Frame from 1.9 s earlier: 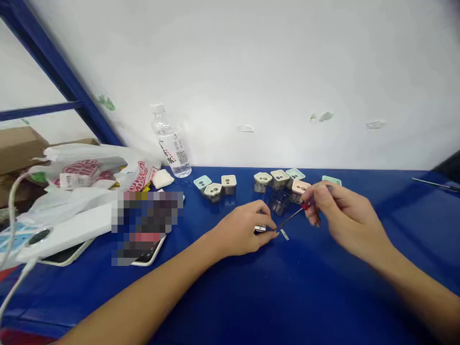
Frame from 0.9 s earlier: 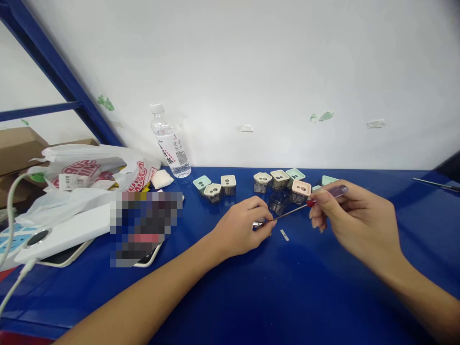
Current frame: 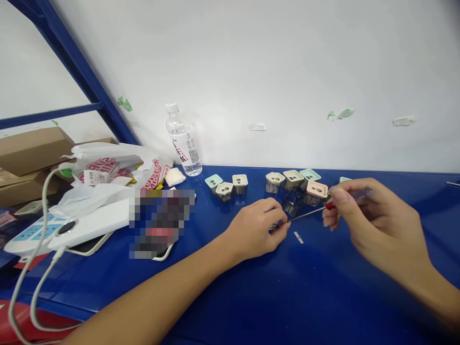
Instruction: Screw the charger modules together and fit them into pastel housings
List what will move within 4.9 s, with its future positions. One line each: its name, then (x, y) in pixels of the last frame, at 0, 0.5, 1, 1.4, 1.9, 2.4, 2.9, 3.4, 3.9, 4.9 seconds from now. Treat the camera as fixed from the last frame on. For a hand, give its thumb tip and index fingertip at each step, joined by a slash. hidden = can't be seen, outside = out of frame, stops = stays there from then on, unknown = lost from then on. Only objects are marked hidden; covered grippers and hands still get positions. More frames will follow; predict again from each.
red and purple screwdriver: (329, 205) (339, 202) (326, 220) (315, 225) (308, 220) (308, 216) stops
left hand: (289, 223)/(285, 228) (292, 234)/(290, 219) (287, 236)/(291, 218) (287, 238)/(288, 220) (285, 232)/(284, 212) (286, 233)/(285, 212) stops
right hand: (329, 190)/(331, 195) (342, 184)/(348, 189) (334, 213)/(334, 208) (321, 225)/(318, 212) (312, 220)/(314, 224) (309, 213)/(314, 214) (310, 212)/(314, 218) (307, 210)/(320, 222) (305, 212)/(320, 223) (308, 210)/(313, 224)

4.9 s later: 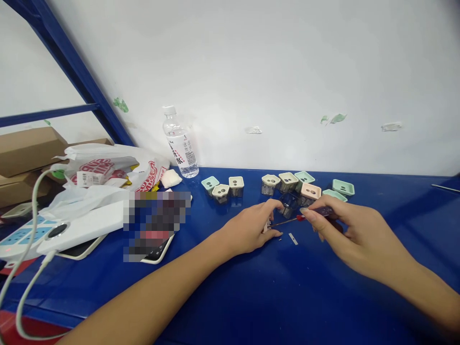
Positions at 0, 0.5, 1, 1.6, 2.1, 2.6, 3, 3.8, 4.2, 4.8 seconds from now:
red and purple screwdriver: (300, 218) (317, 213) (318, 218) (319, 216) (323, 204) (309, 229) (309, 230) (313, 226) (320, 221) (310, 225)
pink square lid with module: (268, 223) (267, 224) (267, 230) (270, 238) (269, 235) (269, 235) (271, 233) (270, 230) (274, 225) (280, 236)
small metal blade: (293, 239) (293, 239) (293, 239) hidden hidden hidden (287, 232) (291, 228) (293, 219) (284, 233)
left hand: (282, 236)/(283, 212) (281, 235)/(282, 216) (281, 233)/(281, 227) (286, 244)/(289, 236) (284, 238)/(287, 240) (286, 236)/(287, 238) (288, 235)/(288, 239) (293, 234)/(291, 238) (299, 243)/(299, 204) (298, 246)/(300, 193)
right hand: (302, 211)/(307, 225) (318, 199)/(323, 216) (313, 201)/(331, 223) (320, 198)/(329, 219) (320, 189)/(332, 202) (290, 232)/(298, 237) (293, 229)/(292, 237) (299, 226)/(299, 234) (296, 219)/(304, 230) (285, 223)/(301, 239)

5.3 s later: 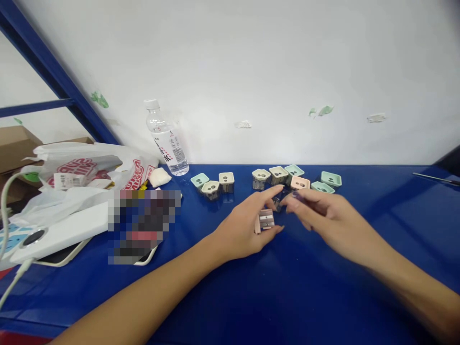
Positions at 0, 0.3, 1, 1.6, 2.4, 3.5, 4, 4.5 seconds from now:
red and purple screwdriver: (298, 199) (305, 205) (295, 205) (304, 199) (310, 199) (302, 215) (294, 216) (294, 211)
pink square lid with module: (264, 221) (256, 215) (257, 218) (257, 220) (256, 219) (262, 221) stops
left hand: (282, 229)/(287, 191) (271, 218)/(268, 215) (273, 223)/(274, 220) (278, 235)/(276, 221) (276, 220)/(274, 223) (272, 228)/(280, 208) stops
right hand: (283, 200)/(292, 218) (298, 189)/(302, 207) (294, 193)/(289, 205) (309, 182)/(301, 198) (307, 190)/(310, 199) (307, 213)/(302, 209) (310, 210)/(292, 204) (308, 205)/(293, 199)

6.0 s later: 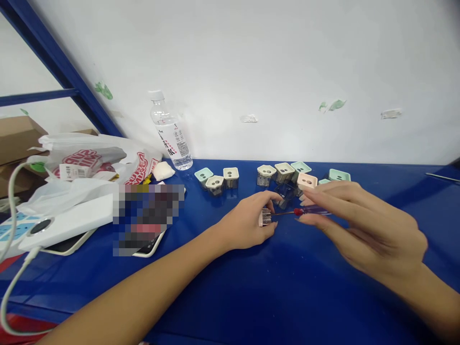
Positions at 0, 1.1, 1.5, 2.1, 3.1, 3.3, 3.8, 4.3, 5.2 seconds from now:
red and purple screwdriver: (298, 212) (299, 202) (296, 211) (301, 212) (297, 215) (289, 225) (295, 207) (294, 213) hidden
pink square lid with module: (264, 217) (264, 215) (264, 216) (264, 217) (259, 196) (263, 204) (259, 205) (251, 200) (261, 205)
smoky square plastic housing: (285, 196) (285, 196) (285, 196) (285, 196) (283, 198) (279, 203) hidden hidden (278, 222)
left hand: (275, 226)/(282, 203) (277, 224)/(282, 202) (277, 226)/(281, 203) (277, 225)/(281, 203) (277, 207)/(270, 181) (281, 213)/(278, 183) (259, 203)/(270, 194) (252, 199)/(258, 193) (283, 201)/(283, 200)
right hand: (306, 213)/(303, 192) (310, 200)/(300, 172) (307, 206)/(306, 213) (306, 201)/(318, 215) (291, 190)/(289, 209) (282, 199)/(285, 219) (293, 184)/(293, 198) (278, 215)/(273, 209) (277, 232)/(270, 218)

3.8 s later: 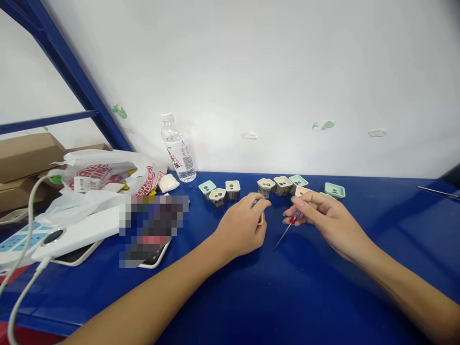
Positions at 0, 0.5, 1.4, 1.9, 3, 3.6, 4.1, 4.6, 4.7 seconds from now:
pink square lid with module: (260, 217) (253, 212) (262, 217) (268, 228) hidden (231, 192) stops
smoky square plastic housing: hidden hidden (278, 234) (283, 236) hidden (231, 201) stops
cream hexagonal lid: (266, 183) (266, 183) (266, 183) (266, 183) (263, 184) (288, 227) (291, 221) (294, 227) (294, 227)
smoky hexagonal plastic housing: (264, 192) (264, 192) (264, 192) (264, 192) (263, 193) (269, 230) (259, 235) (257, 216) (256, 216)
left hand: (260, 215)/(271, 206) (254, 211)/(259, 205) (282, 214)/(282, 212) (293, 245)/(293, 214) (249, 205)/(249, 187) (282, 251)/(277, 222) (267, 245)/(271, 232) (264, 226)/(269, 212) (258, 226)/(269, 205)
right hand: (291, 198)/(292, 210) (278, 227)/(274, 220) (278, 244)/(271, 230) (285, 243)/(274, 236) (266, 199)/(266, 184) (279, 234)/(281, 218) (281, 230)/(291, 217) (289, 243)/(276, 222) (281, 251)/(272, 233)

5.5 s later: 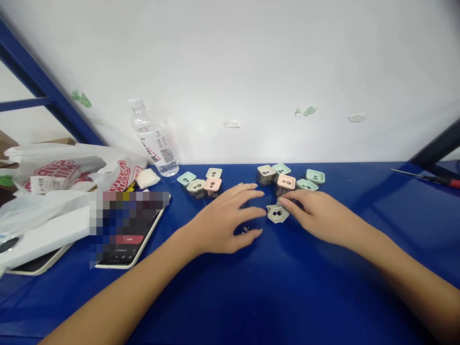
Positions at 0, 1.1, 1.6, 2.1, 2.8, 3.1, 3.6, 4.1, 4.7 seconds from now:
red and purple screwdriver: hidden (289, 211) (289, 221) (290, 221) (301, 216) (294, 218) (290, 225) (293, 224) hidden
cream hexagonal lid: (277, 213) (255, 200) (252, 204) (251, 204) (258, 203) (256, 204) (259, 209) (262, 215) (261, 214)
clear plastic module insert: hidden (267, 211) (262, 216) (261, 217) (266, 212) (263, 216) (262, 221) (266, 226) (266, 225)
left hand: (259, 232)/(267, 218) (260, 201)/(250, 205) (259, 203)/(261, 207) (258, 203)/(258, 205) (269, 230)/(266, 180) (270, 227)/(266, 188) (265, 233)/(268, 196) (275, 238)/(276, 198) (269, 235)/(277, 200)
right hand: (281, 198)/(279, 208) (264, 212)/(275, 217) (259, 223)/(266, 228) (259, 216)/(268, 225) (261, 213)/(274, 224) (260, 218)/(273, 238) (258, 231)/(278, 247) (257, 228)/(276, 249) (271, 215)/(281, 248)

